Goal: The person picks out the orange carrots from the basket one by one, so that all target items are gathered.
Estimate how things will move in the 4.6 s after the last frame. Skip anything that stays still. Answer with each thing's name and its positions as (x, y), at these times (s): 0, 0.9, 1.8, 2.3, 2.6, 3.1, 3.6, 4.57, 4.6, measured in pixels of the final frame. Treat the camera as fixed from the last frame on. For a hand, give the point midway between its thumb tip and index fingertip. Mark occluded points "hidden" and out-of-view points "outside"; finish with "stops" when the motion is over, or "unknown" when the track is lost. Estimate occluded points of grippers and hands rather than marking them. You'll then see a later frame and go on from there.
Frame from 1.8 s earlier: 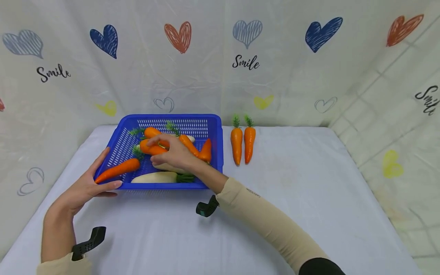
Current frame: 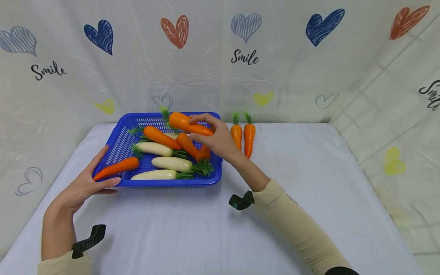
orange toy carrot: (190, 125) (217, 117) (230, 131) (227, 135) (231, 138) (240, 135) (249, 136) (263, 138) (263, 139)
right hand: (195, 129) (222, 116) (238, 127) (234, 134) (237, 130) (247, 124) (257, 124) (271, 127) (271, 127)

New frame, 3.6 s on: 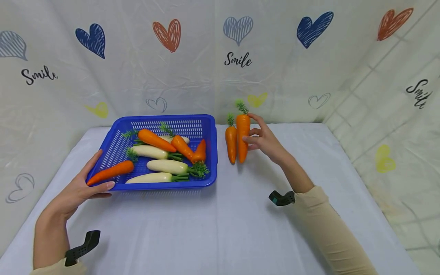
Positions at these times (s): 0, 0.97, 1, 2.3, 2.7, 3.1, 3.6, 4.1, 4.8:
orange toy carrot: (243, 137) (257, 139) (257, 139) (249, 141) stops
right hand: (251, 125) (265, 128) (265, 128) (264, 135) (265, 135) (261, 130) (253, 130) (240, 131) (221, 133)

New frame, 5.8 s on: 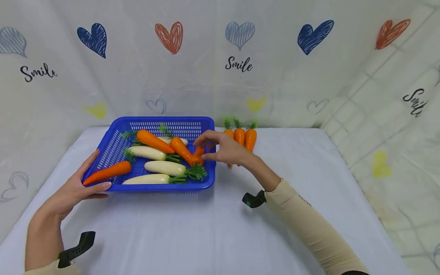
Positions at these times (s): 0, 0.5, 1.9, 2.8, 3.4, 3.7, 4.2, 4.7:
orange toy carrot: (198, 154) (199, 154) (196, 149) (204, 142) (205, 139) (203, 141) (207, 140) (214, 138)
right hand: (204, 152) (203, 157) (196, 150) (215, 119) (220, 127) (221, 131) (225, 131) (234, 131)

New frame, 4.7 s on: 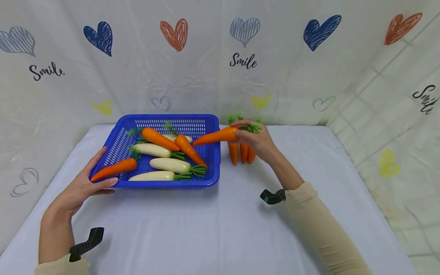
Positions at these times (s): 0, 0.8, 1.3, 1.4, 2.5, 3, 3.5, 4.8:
orange toy carrot: (218, 136) (237, 128) (259, 133) (260, 134) (268, 139) (269, 140) (266, 142) (265, 143)
right hand: (238, 129) (256, 121) (273, 115) (274, 117) (276, 124) (275, 129) (275, 132) (278, 128)

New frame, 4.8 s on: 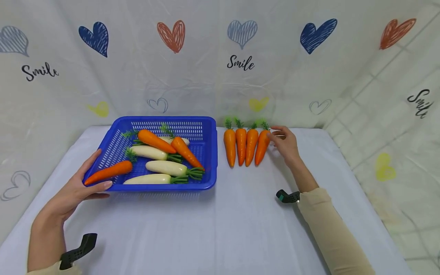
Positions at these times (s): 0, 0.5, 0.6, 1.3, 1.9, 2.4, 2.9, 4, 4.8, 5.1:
right hand: (276, 130) (259, 126) (253, 126) (228, 128) (213, 129) (205, 128) (194, 129) (184, 137) (181, 153) (181, 148)

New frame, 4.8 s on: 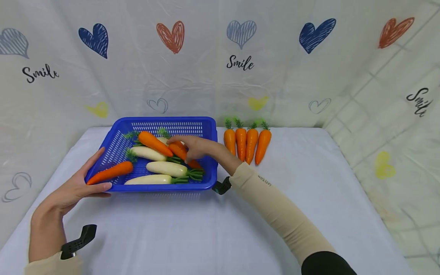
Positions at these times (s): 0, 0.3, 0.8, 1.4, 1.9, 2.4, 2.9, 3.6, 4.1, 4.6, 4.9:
orange toy carrot: (183, 153) (183, 152) (183, 141) (191, 136) (206, 130) (219, 126) (233, 124) (248, 131) (260, 136) (269, 138) (271, 142)
right hand: (182, 153) (182, 148) (182, 132) (193, 124) (210, 117) (224, 113) (239, 113) (256, 119) (268, 123) (278, 128) (280, 132)

